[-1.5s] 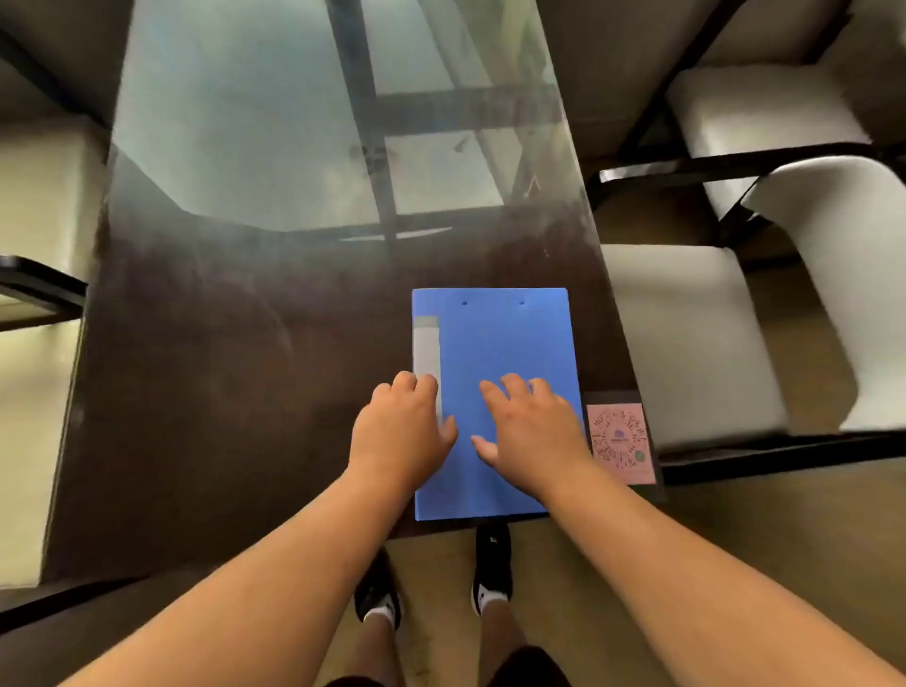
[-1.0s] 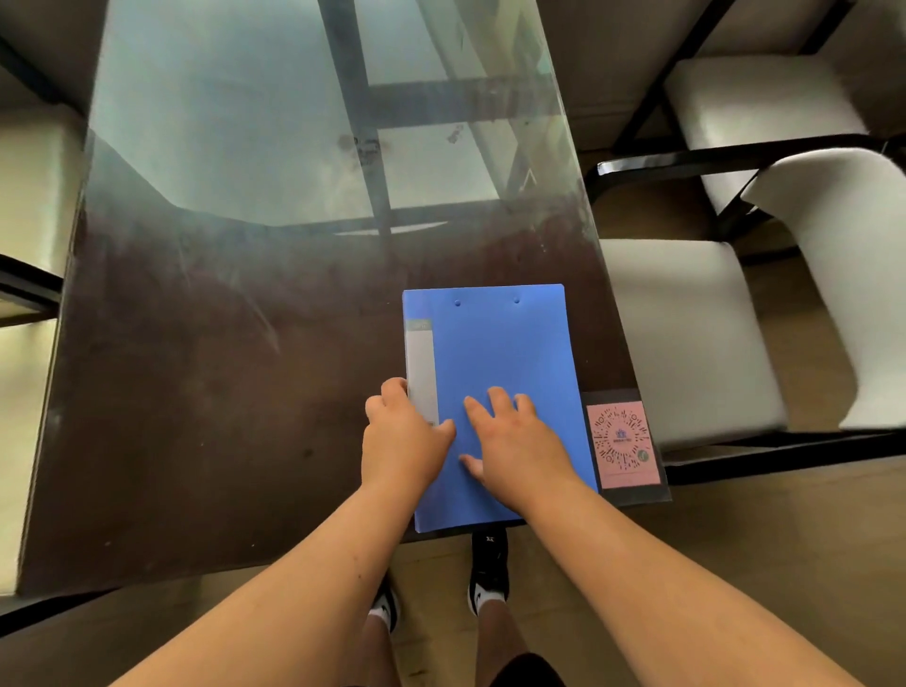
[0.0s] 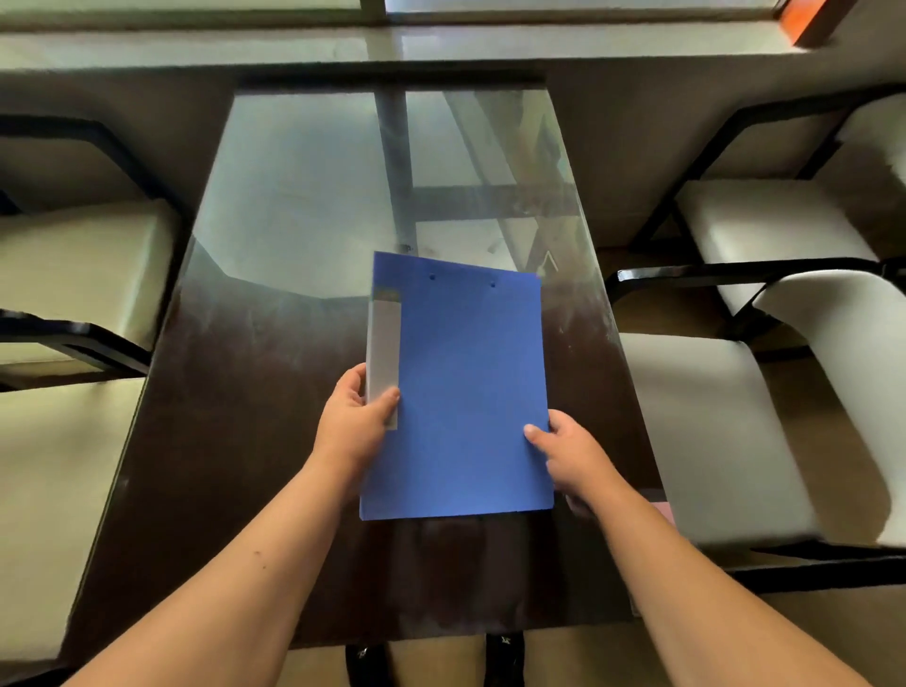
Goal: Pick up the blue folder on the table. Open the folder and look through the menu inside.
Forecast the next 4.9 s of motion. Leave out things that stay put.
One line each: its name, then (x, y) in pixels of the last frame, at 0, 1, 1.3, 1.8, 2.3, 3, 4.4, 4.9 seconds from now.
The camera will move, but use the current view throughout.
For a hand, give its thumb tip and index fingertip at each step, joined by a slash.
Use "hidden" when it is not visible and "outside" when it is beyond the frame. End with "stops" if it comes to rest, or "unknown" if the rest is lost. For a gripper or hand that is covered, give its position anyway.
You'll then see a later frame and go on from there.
blue menu folder: (459, 388) outside outside outside outside hidden hidden hidden
left hand: (395, 391)/(386, 370) (283, 149)/outside (262, 86)/outside unknown
right hand: (527, 423)/(519, 423) outside outside outside outside outside outside outside

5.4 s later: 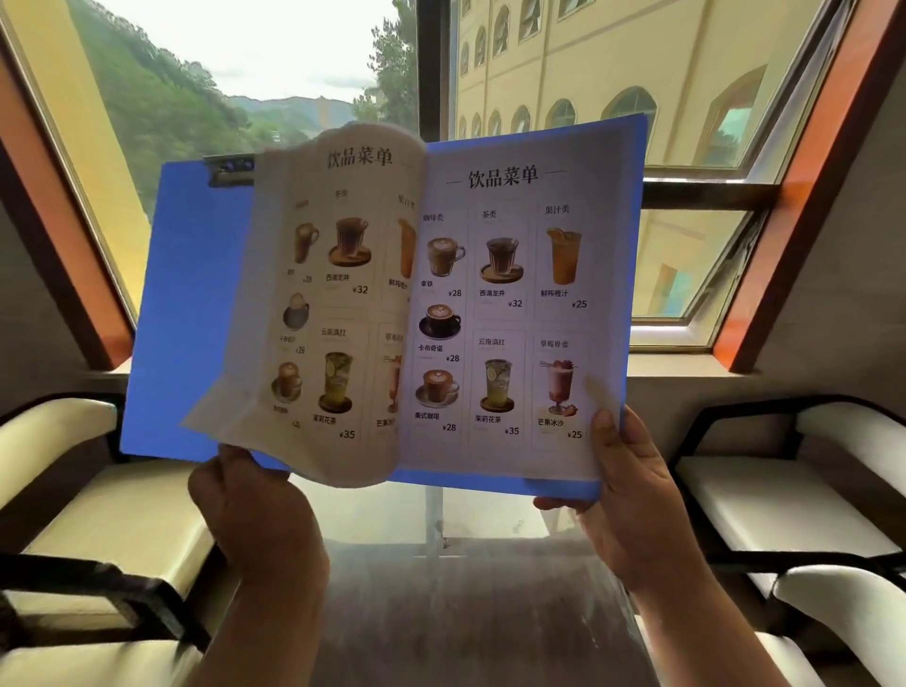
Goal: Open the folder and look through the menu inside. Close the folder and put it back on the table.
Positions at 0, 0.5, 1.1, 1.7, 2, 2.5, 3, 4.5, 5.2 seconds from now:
blue menu folder: (403, 312) (412, 303) (396, 296) (397, 300) (375, 304) (369, 316) (375, 302) (485, 291) (483, 409)
left hand: (230, 464)/(254, 450) (347, 419)/(330, 446) (304, 436)/(304, 408) (277, 425)/(278, 385) (330, 444)/(304, 385) (359, 440)/(354, 425) (345, 448)/(337, 421) (385, 414)/(377, 397) (413, 534)/(402, 510)
right hand: (598, 414)/(569, 391) (607, 406)/(576, 381) (623, 400)/(590, 376) (619, 405)/(588, 379) (600, 407)/(571, 382) (586, 408)/(560, 383) (609, 404)/(579, 380) (597, 381)/(572, 354) (576, 498)/(565, 487)

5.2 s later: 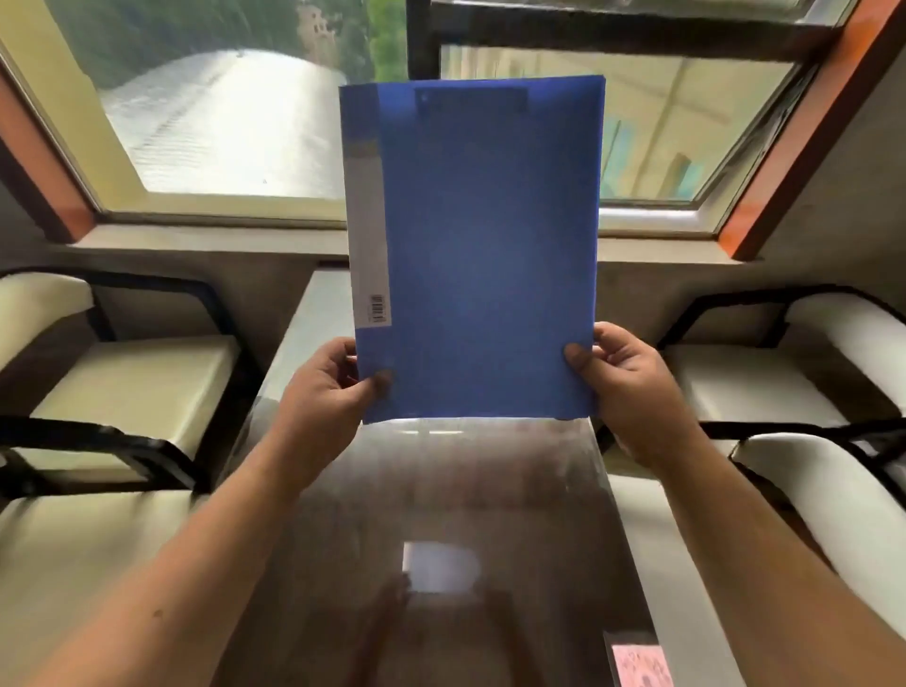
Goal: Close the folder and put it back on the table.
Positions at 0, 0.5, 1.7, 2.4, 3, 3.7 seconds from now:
blue menu folder: (474, 252) (466, 553) (475, 626) (522, 623) (532, 627) (532, 627)
left hand: (395, 370)/(384, 352) (406, 637)/(395, 628) outside outside outside outside
right hand: (569, 340)/(559, 329) (530, 619)/(533, 626) outside outside/(534, 683) outside outside

